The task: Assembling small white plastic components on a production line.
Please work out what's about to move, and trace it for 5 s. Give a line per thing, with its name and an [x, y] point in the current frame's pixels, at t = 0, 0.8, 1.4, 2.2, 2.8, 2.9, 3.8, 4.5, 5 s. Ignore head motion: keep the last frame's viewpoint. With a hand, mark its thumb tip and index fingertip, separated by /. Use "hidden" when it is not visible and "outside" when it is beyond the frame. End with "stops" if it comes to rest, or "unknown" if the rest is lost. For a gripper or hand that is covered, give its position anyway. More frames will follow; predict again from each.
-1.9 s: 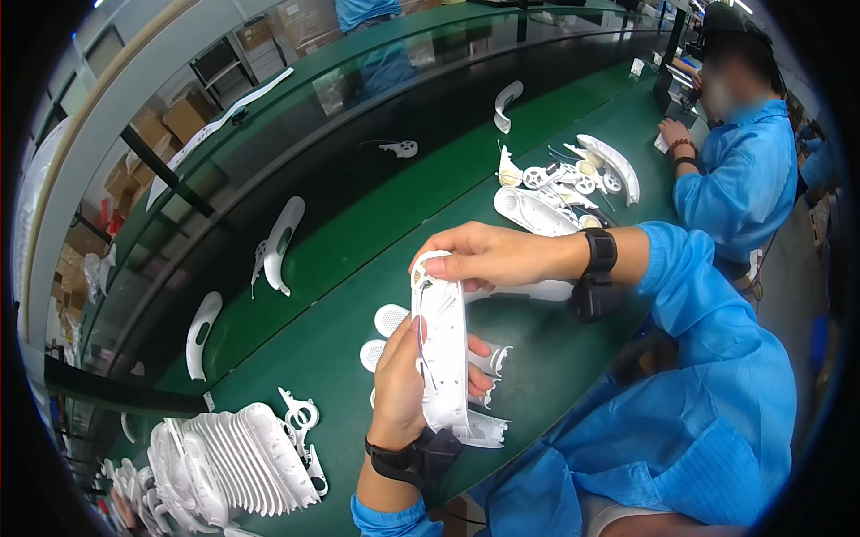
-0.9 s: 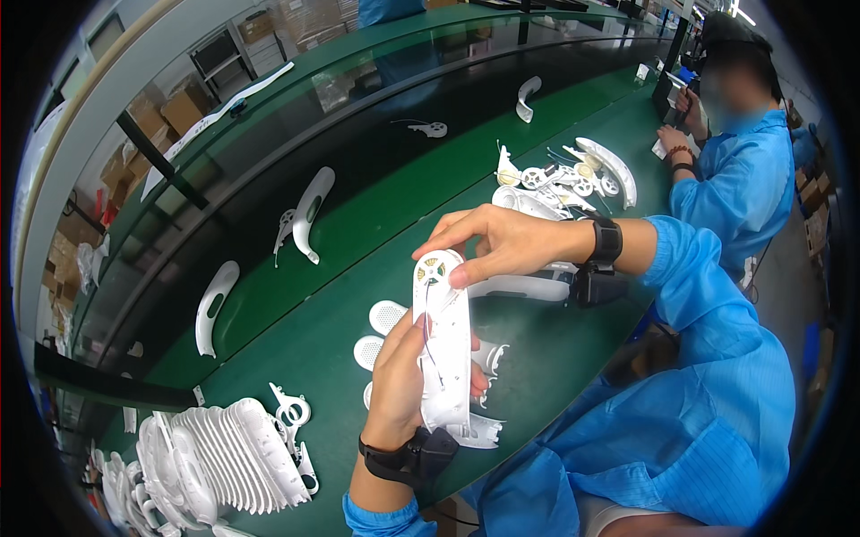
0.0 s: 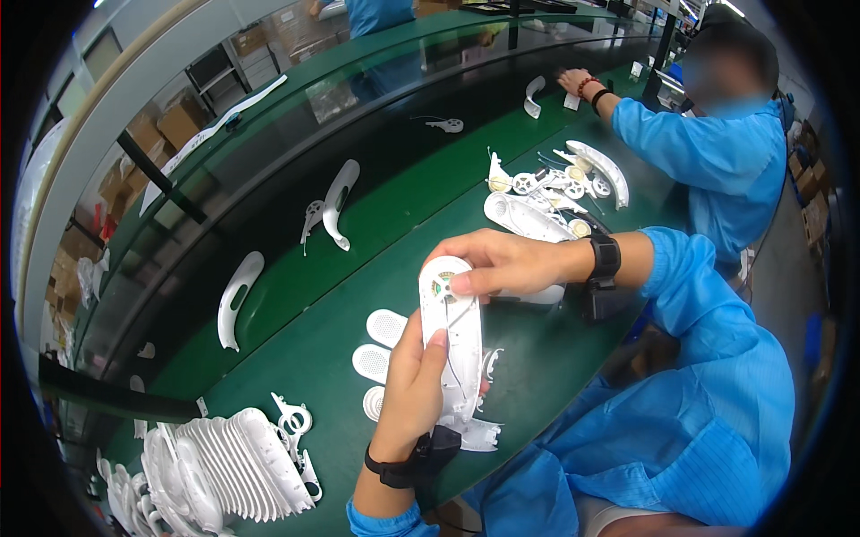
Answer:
white curved plastic shell: [454, 338] [451, 156] [468, 120] stops
white spoked wheel insert with wire: [442, 289] [435, 170] hidden hidden hidden hidden hidden hidden hidden
white curved plastic shell: [236, 298] [236, 298] [274, 264] [281, 297] [260, 336] [260, 342] [220, 361] [283, 353] [291, 355]
white spoked wheel insert with wire: [449, 125] [449, 125] [446, 116] [447, 269] stops
white curved plastic shell: [337, 203] [337, 203] [337, 203] [409, 178] [376, 202] [369, 241] [310, 417] [296, 436] [296, 436]
white spoked wheel insert with wire: [313, 216] [313, 216] [313, 216] [313, 216] [358, 205] [344, 249] hidden hidden hidden
left hand: [435, 330]/[452, 306] [301, 324]/[300, 309] [269, 286]/[257, 280] [283, 346]/[278, 336] [275, 385]/[250, 357] [277, 388]/[249, 361] [253, 381]/[220, 372] [301, 386]/[275, 360] [300, 384]/[275, 362]
right hand: [451, 288]/[422, 282] [437, 147]/[445, 171] [448, 127]/[453, 118] [412, 162]/[381, 155] [383, 196]/[357, 191] [368, 232]/[336, 231] [308, 380]/[283, 384] [296, 324]/[280, 312] [300, 337]/[298, 332]

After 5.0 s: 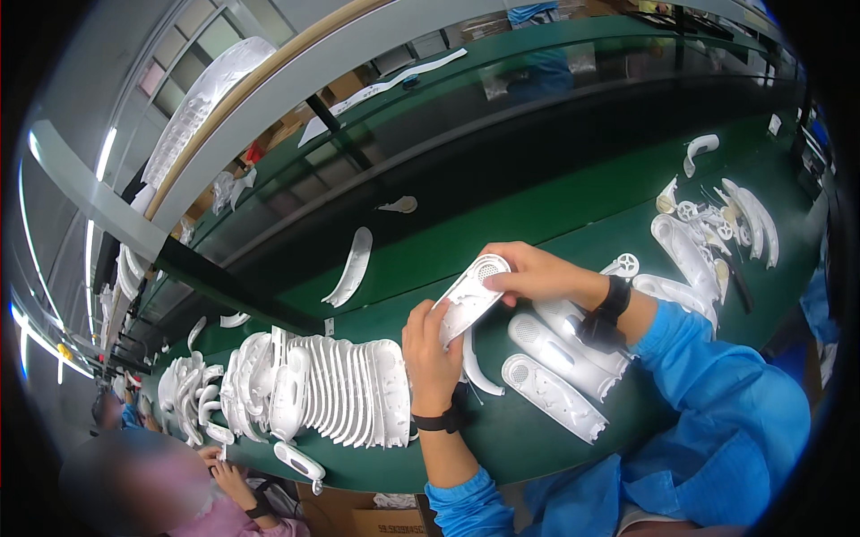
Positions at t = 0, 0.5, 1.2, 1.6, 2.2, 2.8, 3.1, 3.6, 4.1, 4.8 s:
white curved plastic shell: [469, 299] [479, 301] [488, 313] [487, 314] [481, 320] [469, 317] [469, 316] [470, 298] [395, 301] [404, 310]
white spoked wheel insert with wire: [402, 205] [402, 205] [402, 205] [402, 205] [402, 205] [402, 205] [402, 205] [402, 205] [402, 205] [555, 143]
left hand: [454, 329]/[444, 302] [460, 328]/[452, 304] [469, 325]/[468, 323] [466, 323]/[467, 321] [483, 326]/[469, 335] [470, 319]/[468, 323] [467, 317]/[467, 321] [456, 318]/[448, 317] [405, 321]/[414, 324] [421, 321]/[417, 314]
right hand: [485, 285]/[480, 281] [488, 290]/[493, 282] [490, 307]/[492, 298] [489, 308]/[490, 296] [483, 319]/[478, 299] [476, 309]/[467, 305] [474, 303]/[462, 294] [482, 265]/[474, 267] [468, 245]/[461, 241] [561, 156]/[552, 146]

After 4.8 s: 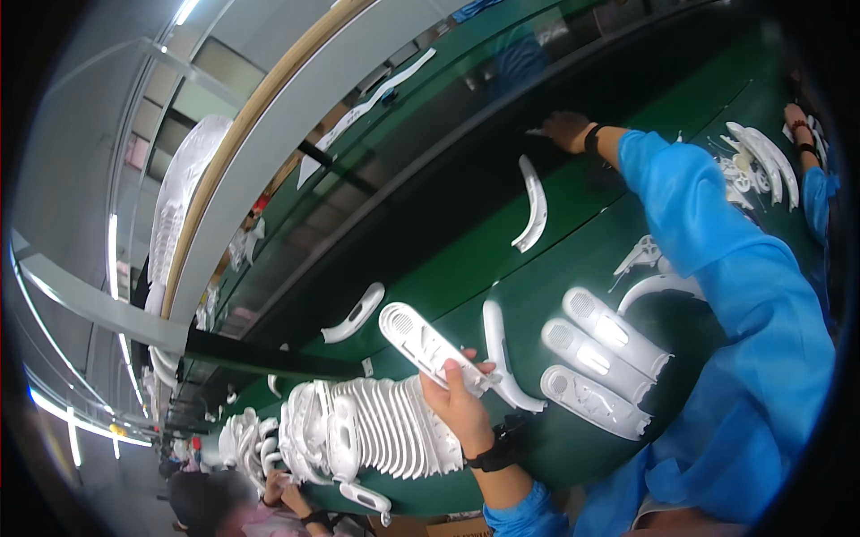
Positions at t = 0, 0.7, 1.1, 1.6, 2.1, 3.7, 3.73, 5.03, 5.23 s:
white curved plastic shell: [430, 349] [543, 315] [627, 276] [666, 268] [656, 288] [623, 166] [624, 168] [678, 142] [678, 142]
white spoked wheel insert with wire: [546, 130] [605, 180] [617, 265] [622, 256] [607, 267] [570, 157] [572, 158] [622, 141] hidden
white curved plastic shell: [533, 204] [533, 204] [533, 204] [533, 204] [533, 204] [533, 204] [533, 204] [722, 81] [735, 96]
left hand: [448, 358]/[444, 349] [496, 326]/[491, 315] [547, 316]/[541, 296] [559, 306]/[555, 303] [556, 313]/[557, 321] [518, 307]/[505, 291] [519, 307]/[505, 292] [532, 307]/[524, 295] [535, 307]/[527, 291]
right hand: [556, 140]/[544, 131] [604, 188]/[578, 167] [606, 275]/[583, 252] [604, 269]/[589, 248] [588, 286]/[574, 270] [567, 144]/[576, 155] [568, 145]/[576, 148] [650, 100]/[653, 99] [622, 146]/[624, 139]

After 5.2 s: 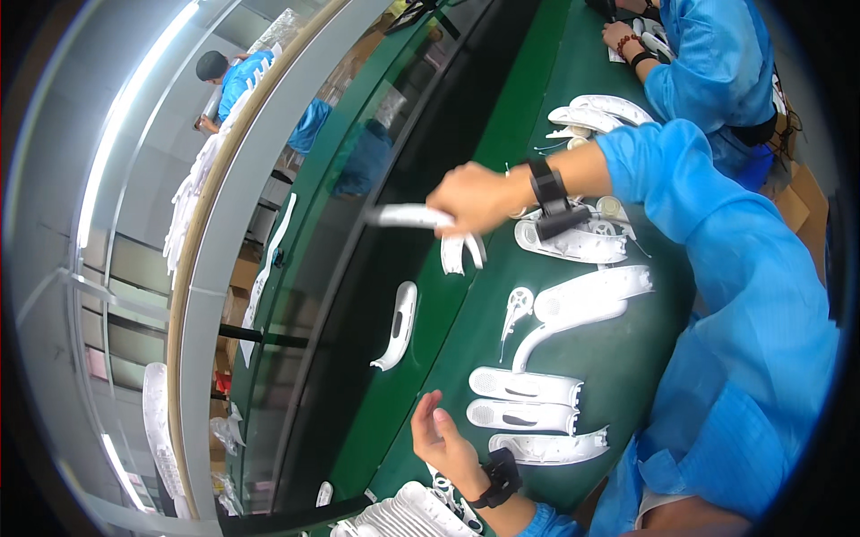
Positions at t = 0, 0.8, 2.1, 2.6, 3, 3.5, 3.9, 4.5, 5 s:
white curved plastic shell: [423, 216] [405, 444] [433, 422] [436, 429] [423, 427] [441, 442] [448, 430] [457, 424] [469, 416]
white spoked wheel insert with wire: hidden hidden [418, 333] [426, 345] [439, 292] [436, 370] [453, 359] [453, 359] [459, 352]
left hand: [437, 408]/[430, 396] [453, 409]/[440, 383] [462, 403]/[453, 374] [465, 399]/[447, 375] [452, 401]/[442, 375] [470, 394]/[467, 364] [485, 381]/[478, 363] [474, 382]/[485, 365] [475, 388]/[487, 368]
right hand: [447, 231]/[449, 219] [483, 222]/[484, 220] [442, 379]/[441, 347] [445, 393]/[444, 365] [455, 306]/[419, 288] [464, 386]/[425, 354] [484, 366]/[446, 339] [484, 372]/[450, 341] [471, 364]/[462, 352]

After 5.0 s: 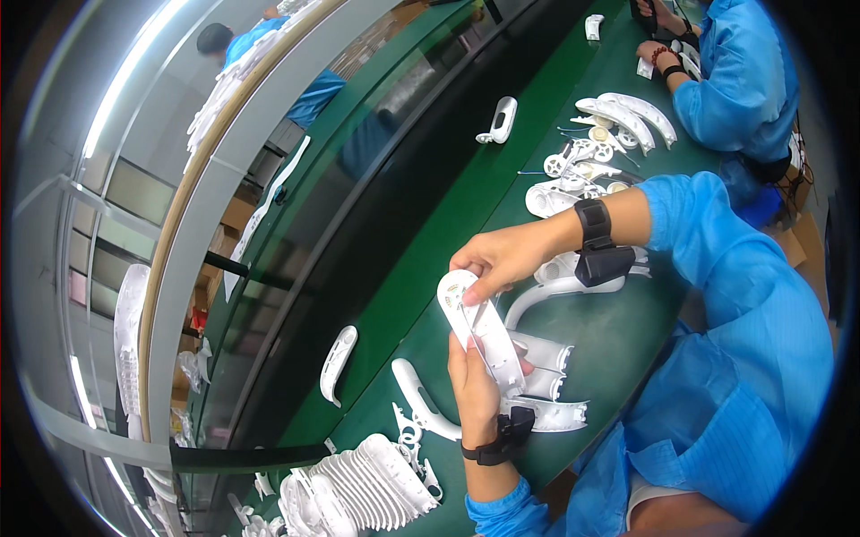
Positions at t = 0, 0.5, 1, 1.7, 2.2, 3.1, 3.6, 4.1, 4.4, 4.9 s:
white curved plastic shell: [481, 330] [496, 325] [450, 199] [518, 87] stops
white spoked wheel insert with wire: [458, 294] [477, 291] hidden hidden hidden hidden hidden hidden hidden hidden
white curved plastic shell: [501, 121] [501, 121] [501, 121] [486, 174] [489, 284] [522, 285] [459, 311] [460, 315] [459, 316] [471, 317]
white spoked wheel insert with wire: hidden hidden hidden hidden hidden hidden hidden [568, 150] [572, 152] [582, 127]
left hand: [468, 333]/[481, 318] [482, 332]/[497, 324] [389, 323]/[375, 315] [461, 263]/[477, 245] [434, 304]/[461, 267] [479, 296]/[515, 279] [429, 324]/[448, 302] [432, 325]/[455, 310] [433, 322]/[457, 308] [444, 318]/[479, 302]
right hand: [470, 306]/[459, 297] [465, 303]/[480, 307] [460, 155]/[471, 149] [524, 155]/[508, 158] [568, 276]/[554, 271] [496, 289]/[490, 279] [582, 149]/[577, 150] [584, 156]/[580, 143] [579, 147]/[571, 133] [592, 140]/[576, 116]

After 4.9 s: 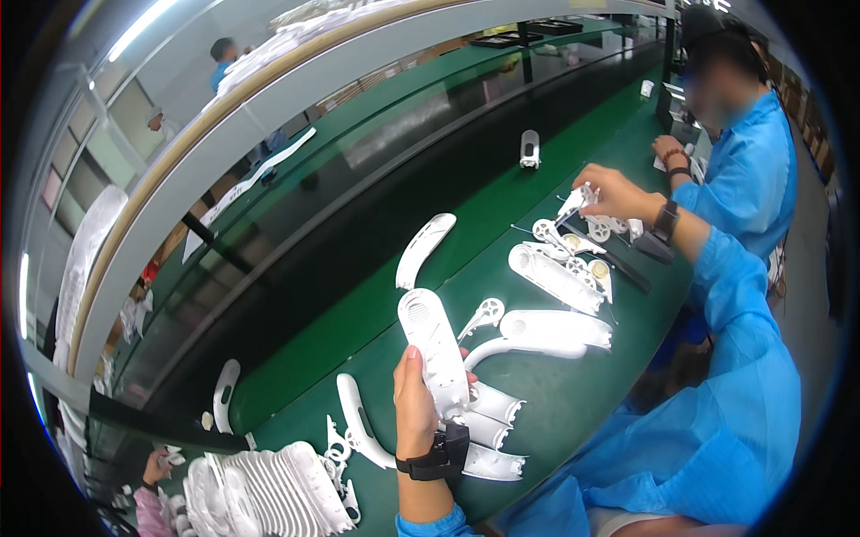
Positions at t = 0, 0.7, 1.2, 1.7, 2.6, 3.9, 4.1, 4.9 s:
white curved plastic shell: [435, 350] [460, 357] [464, 358] [465, 357] [458, 217] stops
white spoked wheel insert with wire: [579, 200] [453, 329] [462, 322] [460, 323] hidden hidden hidden hidden
white curved plastic shell: [422, 248] [422, 248] [422, 248] [422, 248] [495, 184] [428, 351] [425, 354] [428, 346]
left hand: [404, 345]/[442, 338] [444, 353]/[463, 335] [459, 352]/[465, 341] [459, 355]/[471, 349] [394, 355]/[379, 334] [396, 352]/[426, 344] [399, 352]/[422, 350] [419, 360]/[407, 332]
right hand: [585, 214]/[576, 188] [482, 335]/[451, 316] [476, 337]/[443, 303] [469, 325]/[461, 323] [478, 221]/[463, 207] [536, 326]/[523, 325] [566, 212]/[559, 209] [542, 191]/[537, 178]

